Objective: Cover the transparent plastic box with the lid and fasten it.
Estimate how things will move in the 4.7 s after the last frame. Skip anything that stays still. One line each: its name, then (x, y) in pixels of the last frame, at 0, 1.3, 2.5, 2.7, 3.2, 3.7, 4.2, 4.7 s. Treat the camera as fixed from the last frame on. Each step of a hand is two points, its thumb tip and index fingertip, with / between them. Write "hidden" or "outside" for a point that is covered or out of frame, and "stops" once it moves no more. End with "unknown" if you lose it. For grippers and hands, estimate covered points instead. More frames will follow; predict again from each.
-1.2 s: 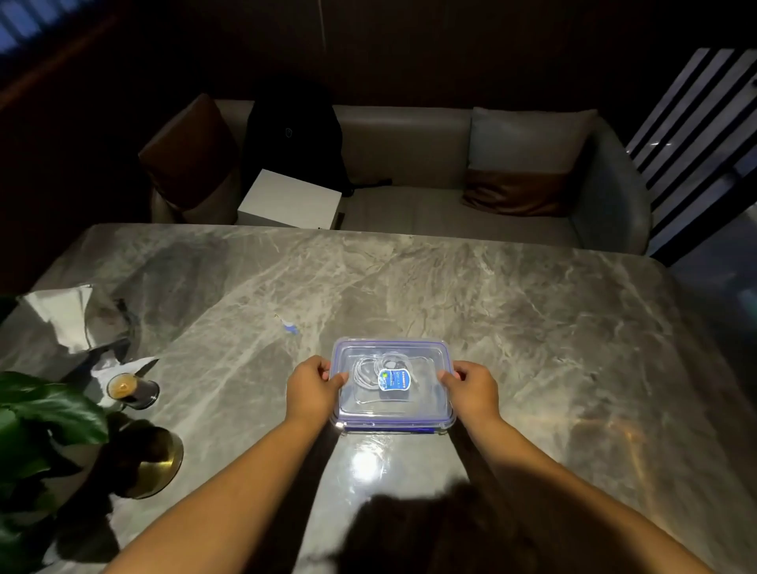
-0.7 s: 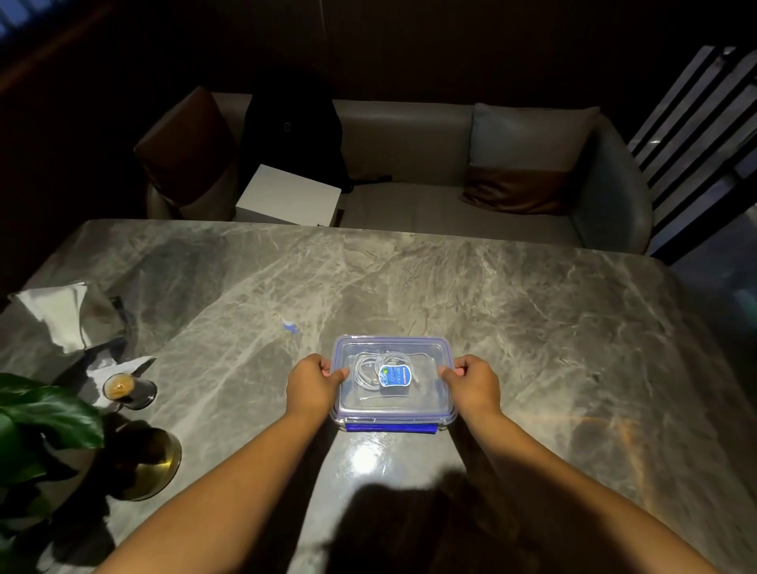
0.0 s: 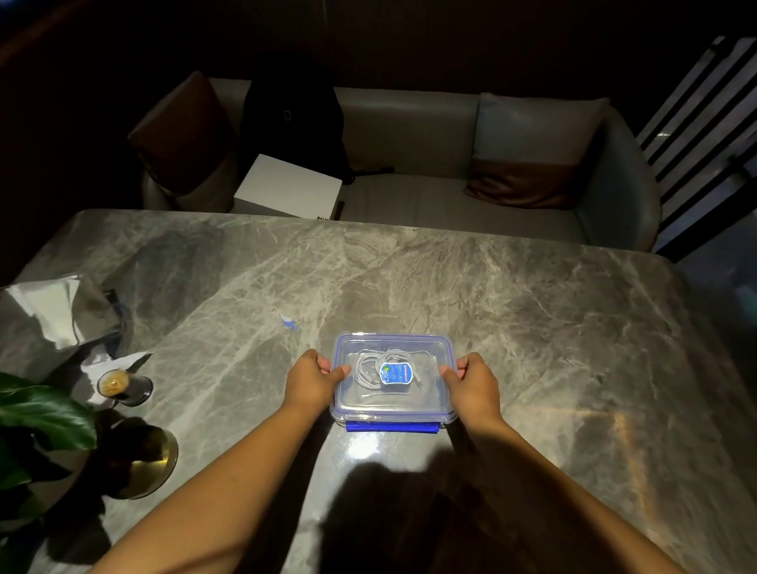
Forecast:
clear plastic box with blue-latched lid: (394, 380) (396, 381) (415, 385) stops
left hand: (345, 367)/(327, 371) (355, 394)/(337, 403) (383, 383)/(346, 383) (395, 385)/(358, 383) (389, 386)/(374, 381) (394, 392)/(384, 363) (389, 394)/(377, 361) (390, 391)/(389, 362)
right hand: (445, 365)/(455, 370) (422, 375)/(437, 383) (437, 389)/(442, 390) (438, 389)/(441, 389) (444, 391)/(457, 390) (452, 408)/(459, 373) (451, 406)/(462, 371) (455, 399)/(458, 368)

